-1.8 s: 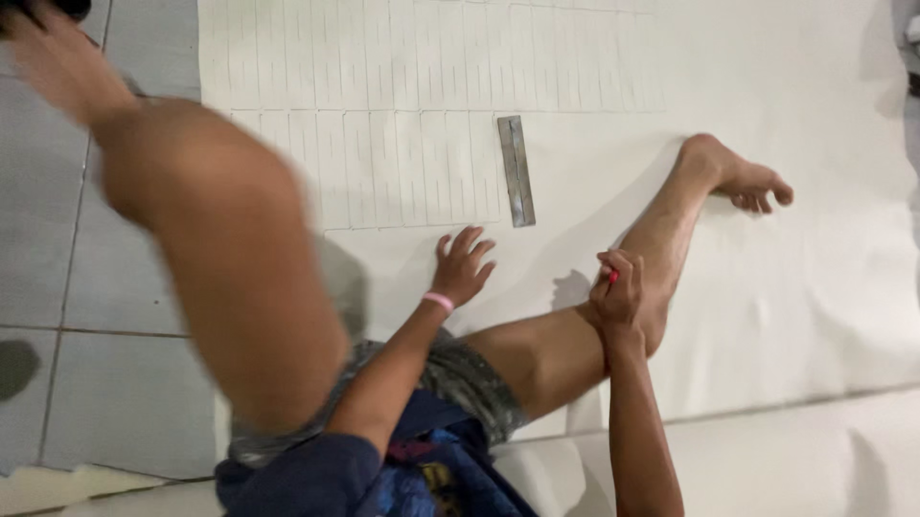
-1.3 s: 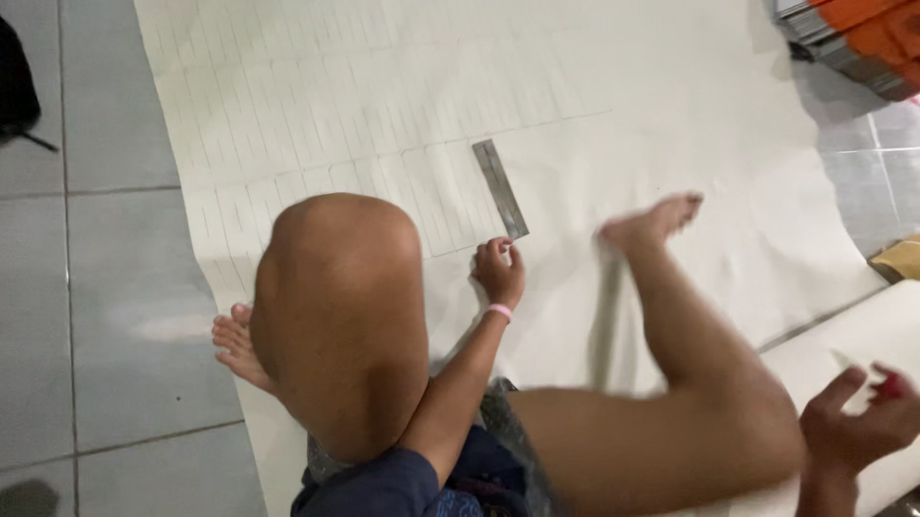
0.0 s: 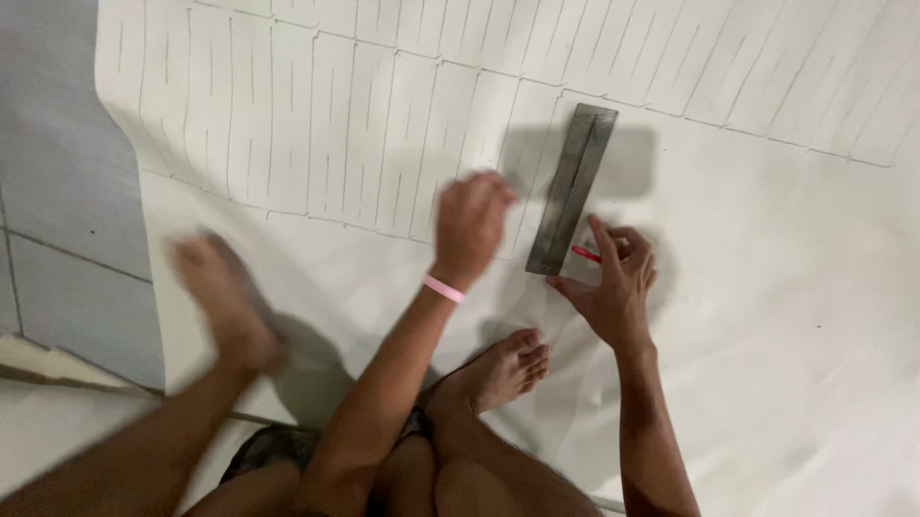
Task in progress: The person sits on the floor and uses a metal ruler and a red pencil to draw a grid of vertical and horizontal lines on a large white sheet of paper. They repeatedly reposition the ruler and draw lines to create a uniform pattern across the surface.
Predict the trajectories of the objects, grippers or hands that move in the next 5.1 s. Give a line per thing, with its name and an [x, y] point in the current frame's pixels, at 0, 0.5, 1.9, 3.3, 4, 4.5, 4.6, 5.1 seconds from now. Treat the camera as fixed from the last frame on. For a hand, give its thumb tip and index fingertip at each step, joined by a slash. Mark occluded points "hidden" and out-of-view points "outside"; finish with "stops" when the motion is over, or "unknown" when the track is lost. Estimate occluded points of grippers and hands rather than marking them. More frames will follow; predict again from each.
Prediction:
metal ruler: [572, 190] [565, 184] [559, 187] [555, 198] [560, 193] [561, 194] [559, 191] [580, 191]
red pencil: [589, 256] [588, 261] [583, 257] [655, 170] [557, 322] [618, 260] [608, 192] [665, 293]
left hand: [502, 188]/[504, 194] [308, 59]/[279, 37] [535, 257]/[566, 159] [529, 258]/[583, 167] [533, 259]/[585, 168] [535, 256]/[576, 153] [532, 258]/[571, 151] [556, 263]/[590, 167]
right hand: [552, 284]/[590, 219] [553, 296]/[581, 236] [547, 290]/[572, 230] [654, 165]/[643, 150] [558, 325]/[552, 301] [610, 250]/[602, 229] [604, 209]/[604, 179] [652, 276]/[647, 269]

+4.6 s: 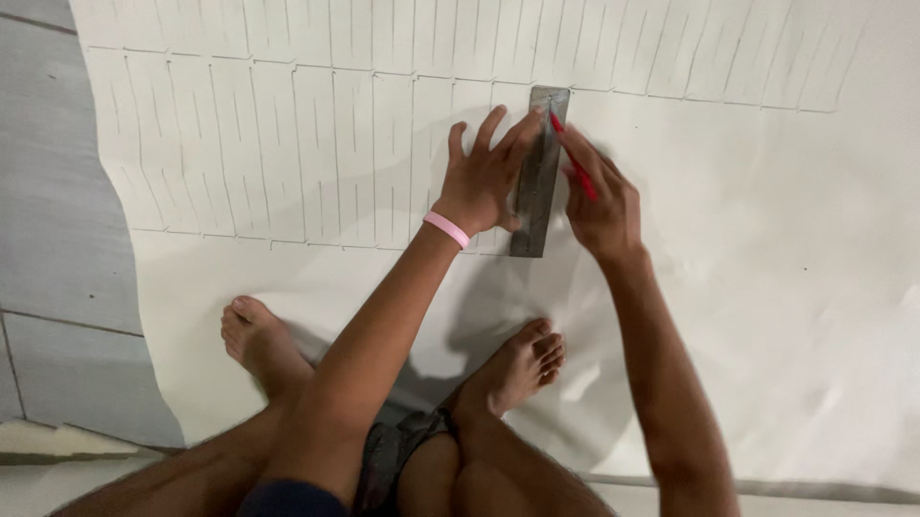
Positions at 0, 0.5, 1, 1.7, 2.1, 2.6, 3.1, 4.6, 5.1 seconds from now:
metal ruler: [539, 172] [561, 169] [576, 166] [576, 167] [576, 168] [568, 168] [566, 167] [569, 165] [595, 162]
red pencil: [574, 155] [641, 246] [596, 220] [594, 224] [593, 224] [632, 201] [648, 130] [573, 261] [621, 218]
left hand: [513, 234]/[535, 122] [535, 235]/[554, 134] [546, 233]/[566, 123] [548, 231]/[564, 127] [547, 232]/[564, 126] [536, 237]/[555, 135] [534, 234]/[576, 138] [539, 233]/[563, 118] [563, 228]/[585, 125]
right hand: [572, 172]/[567, 142] [628, 232]/[621, 225] [566, 261]/[589, 198] [564, 263]/[585, 201] [563, 263]/[583, 202] [590, 225]/[613, 185] [649, 125]/[634, 111] [576, 260]/[558, 237] [594, 258]/[617, 198]

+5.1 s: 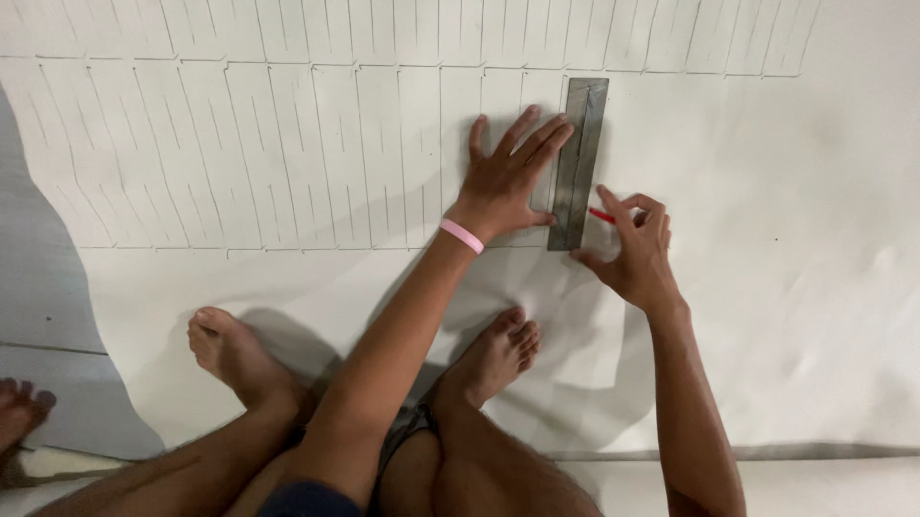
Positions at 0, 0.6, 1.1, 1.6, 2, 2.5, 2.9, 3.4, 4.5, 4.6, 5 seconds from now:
metal ruler: [578, 164] [576, 162] [575, 164] [567, 160] [566, 162] [573, 158] [573, 159] [578, 165] [597, 165] stops
red pencil: [605, 217] [598, 221] [596, 224] [679, 130] [632, 119] [586, 282] [633, 252] [589, 289] [622, 217] stops
left hand: [551, 229]/[567, 129] [550, 230]/[561, 133] [548, 232]/[560, 137] [543, 222]/[571, 124] [544, 224]/[576, 120] [547, 228]/[580, 118] [548, 230]/[580, 111] [547, 234]/[576, 117] [572, 233]/[593, 124] stops
right hand: [582, 257]/[601, 198] [572, 259]/[585, 199] [571, 260]/[584, 201] [683, 124]/[665, 116] [634, 119]/[623, 102] [590, 285]/[579, 263] [631, 239]/[618, 228] [592, 283]/[577, 259] [591, 263]/[611, 196] stops

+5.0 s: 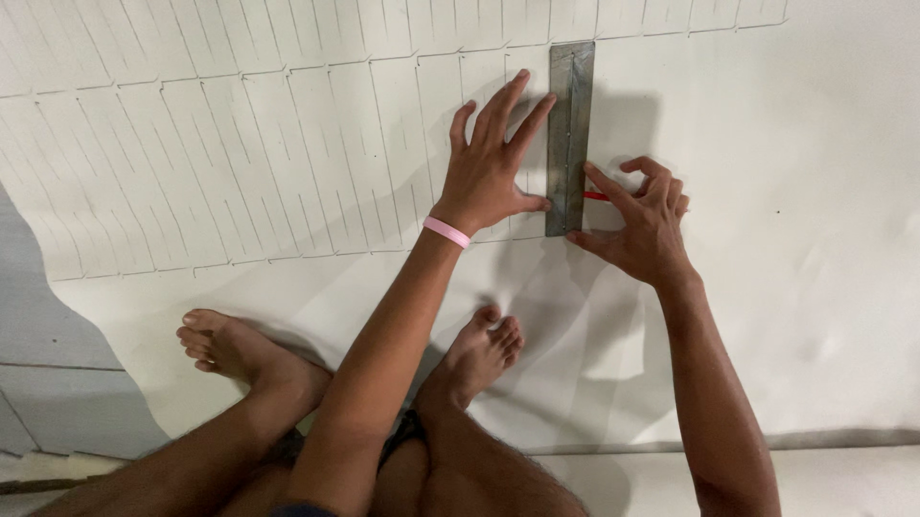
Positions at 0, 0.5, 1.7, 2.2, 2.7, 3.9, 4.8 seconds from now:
metal ruler: [569, 139] [560, 140] [557, 145] [552, 153] [554, 220] stops
red pencil: [598, 195] [706, 137] [626, 266] [576, 273] [494, 350] [407, 357] [589, 297]
left hand: [550, 215]/[552, 97] [540, 215]/[550, 110] [540, 221]/[565, 106] [540, 222]/[553, 96] [201, 269]/[173, 255] [323, 289]/[338, 280] [550, 220]/[538, 169]
right hand: [571, 246]/[587, 173] [702, 125]/[683, 115] [629, 263]/[615, 245] [574, 265]/[560, 236] [502, 358]/[497, 349] [414, 355]/[405, 338] [574, 303]/[600, 263]

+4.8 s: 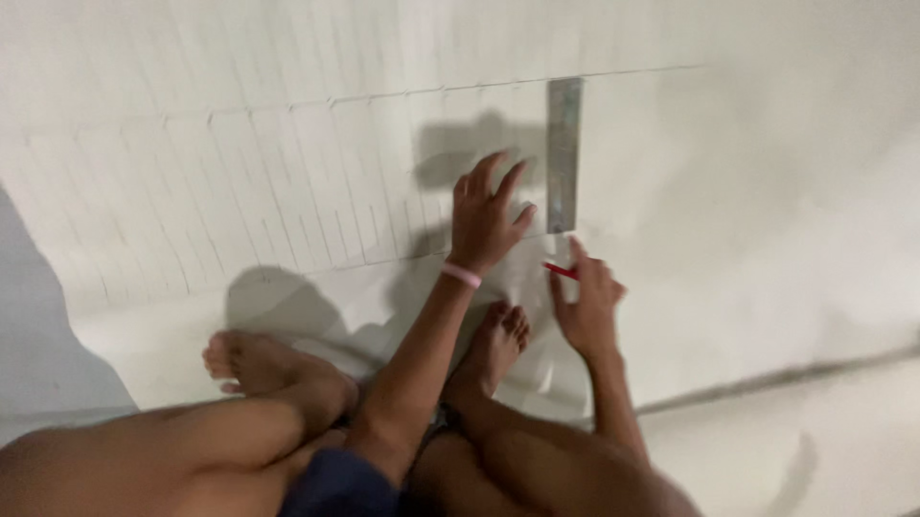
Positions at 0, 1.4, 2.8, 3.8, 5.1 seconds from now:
red pencil: [565, 271] [571, 218] [603, 195] [581, 264] [592, 236]
left hand: [528, 206]/[517, 160] [544, 227]/[548, 148] [531, 226]/[539, 155] [523, 228]/[548, 142] [525, 229]/[545, 134]
right hand: [552, 279]/[572, 241] [559, 249]/[567, 197] [580, 212]/[592, 178] [575, 267]/[571, 245] [586, 231]/[574, 216]

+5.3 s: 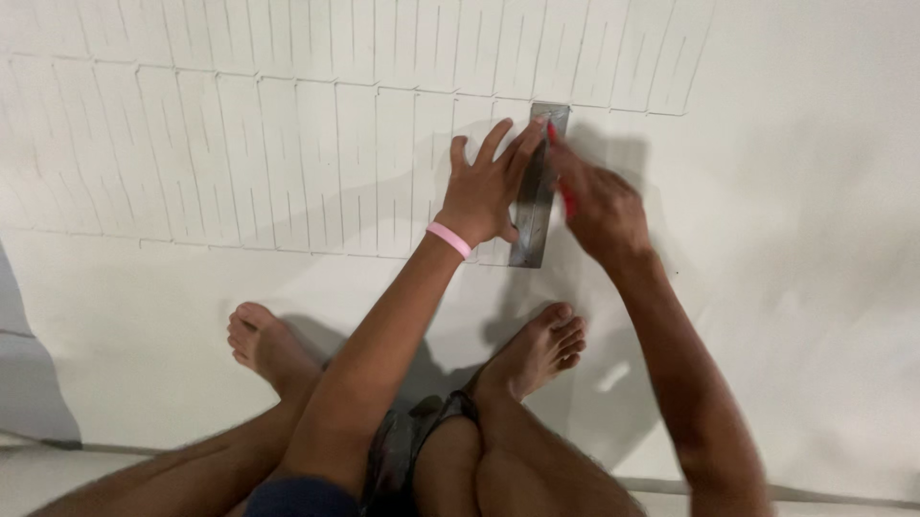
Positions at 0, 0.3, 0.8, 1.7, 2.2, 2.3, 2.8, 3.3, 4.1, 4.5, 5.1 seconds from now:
metal ruler: [539, 185] [544, 181] [579, 180] [573, 176] [572, 177] [570, 177] [566, 184] [565, 183] [569, 181] [572, 178] [601, 250]
red pencil: [561, 169] [559, 296] [600, 239] [592, 241] [591, 238] [599, 234] [649, 162] [587, 287] [605, 160] [612, 283] [564, 390]
left hand: [512, 246]/[536, 128] [515, 238]/[533, 126] [550, 241]/[562, 135] [548, 240]/[560, 138] [545, 236]/[558, 136] [541, 237]/[555, 140] [537, 243]/[564, 152] [536, 242]/[572, 147] [538, 242]/[560, 138] [541, 242]/[568, 141] [94, 233]/[72, 195]
right hand: [567, 187]/[557, 160] [561, 297]/[546, 271] [570, 276]/[594, 219] [569, 267]/[585, 217] [566, 268]/[582, 216] [577, 259]/[596, 212] [654, 162]/[642, 144] [588, 285]/[579, 254] [604, 176]/[601, 146] [609, 290]/[599, 269] [556, 398]/[556, 388]

